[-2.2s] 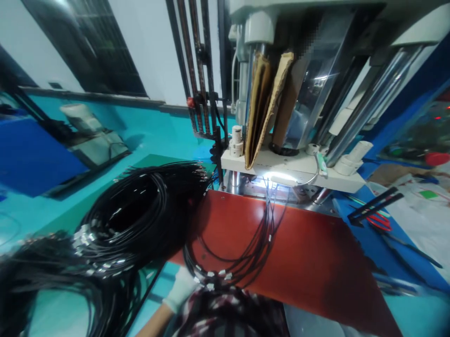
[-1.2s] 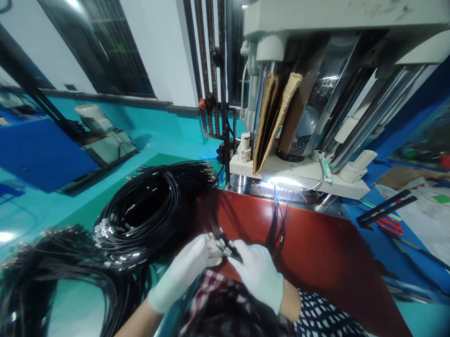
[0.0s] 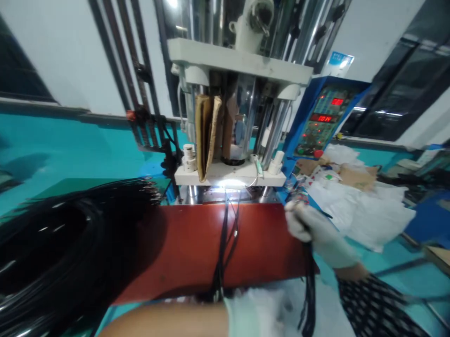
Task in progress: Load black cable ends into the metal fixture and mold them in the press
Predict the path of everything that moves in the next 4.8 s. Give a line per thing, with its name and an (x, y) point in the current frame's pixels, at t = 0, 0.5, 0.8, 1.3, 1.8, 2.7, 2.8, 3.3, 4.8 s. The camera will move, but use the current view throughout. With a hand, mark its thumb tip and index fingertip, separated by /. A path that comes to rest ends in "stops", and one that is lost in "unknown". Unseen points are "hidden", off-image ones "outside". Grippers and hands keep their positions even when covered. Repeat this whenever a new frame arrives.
bundle of black cables with metal terminals: (309, 271) (262, 260) (265, 258) (269, 257) (285, 255) (273, 273) (272, 270) (259, 270) (255, 270)
long slotted metal fixture bar: hidden hidden (216, 199) (216, 199) (216, 199) (212, 210) (202, 219) (212, 226) (210, 222)
left hand: (294, 302)/(285, 305) (231, 205)/(240, 209) (215, 203)/(215, 202) (228, 220)/(224, 224) (234, 226)/(230, 226) (212, 210)/(211, 210) (194, 224)/(192, 226) (216, 212)/(217, 229) (211, 215)/(214, 227)
right hand: (294, 204)/(286, 210) (227, 235)/(225, 236) (230, 227)/(228, 232) (235, 230)/(235, 238) (250, 225)/(239, 236) (228, 229)/(230, 236) (228, 232)/(232, 239) (212, 239)/(218, 247) (215, 235)/(216, 242)

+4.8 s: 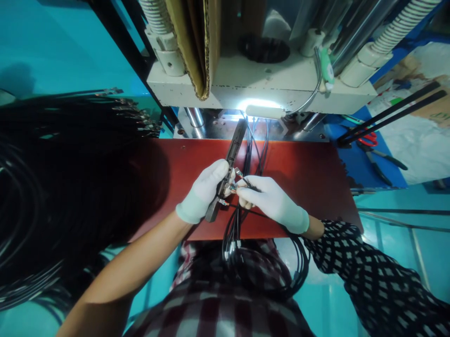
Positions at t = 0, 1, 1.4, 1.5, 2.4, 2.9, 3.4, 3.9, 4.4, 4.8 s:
bundle of black cables with metal terminals: (298, 251) (300, 255) (298, 251) (298, 250) (303, 245) (310, 244) (310, 241) (317, 242) (312, 241) (314, 247)
long slotted metal fixture bar: (226, 170) (232, 169) (233, 174) (234, 174) (233, 178) (232, 180) (231, 181) (237, 182) (235, 182) (224, 183)
left hand: (229, 161)/(234, 178) (234, 170)/(232, 182) (236, 168)/(237, 183) (236, 169)/(237, 183) (237, 171)/(237, 187) (238, 170)/(236, 186) (236, 169)/(235, 186) (242, 174)/(243, 188) (240, 173)/(238, 190) (229, 169)/(223, 194)
right hand: (236, 190)/(237, 197) (231, 198)/(238, 205) (235, 189)/(243, 196) (235, 188)/(244, 198) (260, 174)/(254, 176) (267, 188)/(261, 181) (276, 191)/(278, 194) (256, 183)/(245, 182) (264, 185)/(253, 186) (260, 200)/(261, 197)

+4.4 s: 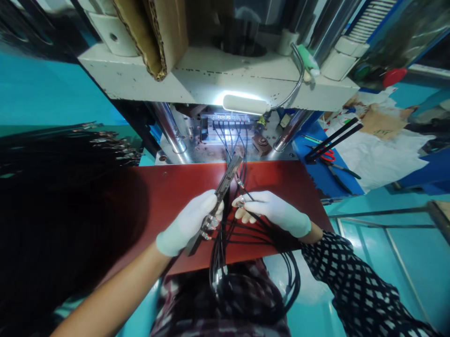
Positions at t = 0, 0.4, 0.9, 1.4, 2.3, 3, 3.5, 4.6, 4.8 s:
bundle of black cables with metal terminals: (287, 255) (287, 261) (286, 263) (278, 262) (281, 259) (283, 263) (286, 260) stops
long slotted metal fixture bar: (214, 205) (203, 209) (216, 211) (215, 206) (215, 205) (217, 208) stops
left hand: (218, 197)/(218, 213) (206, 195)/(203, 220) (219, 201)/(220, 215) (222, 199)/(220, 211) (220, 198)/(217, 212) (223, 202)/(227, 211) (223, 201)/(218, 215) (224, 203)/(221, 214) (226, 203)/(220, 216)
right hand: (242, 205)/(233, 207) (239, 221)/(241, 218) (232, 200)/(239, 214) (218, 213)/(227, 223) (234, 207)/(233, 212) (226, 204)/(232, 217) (240, 202)/(238, 208) (233, 198)/(243, 209) (233, 200)/(244, 209)

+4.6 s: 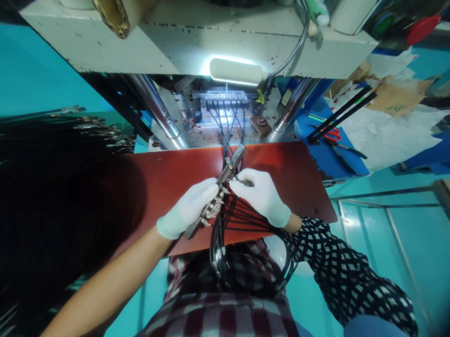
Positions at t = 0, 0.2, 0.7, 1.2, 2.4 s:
left hand: (220, 186)/(218, 197) (222, 186)/(218, 199) (221, 186)/(228, 191) (224, 188)/(217, 200) (220, 184)/(216, 196)
right hand: (230, 181)/(240, 192) (230, 182)/(242, 191) (233, 182)/(244, 192) (237, 178)/(237, 181) (233, 175)/(235, 184)

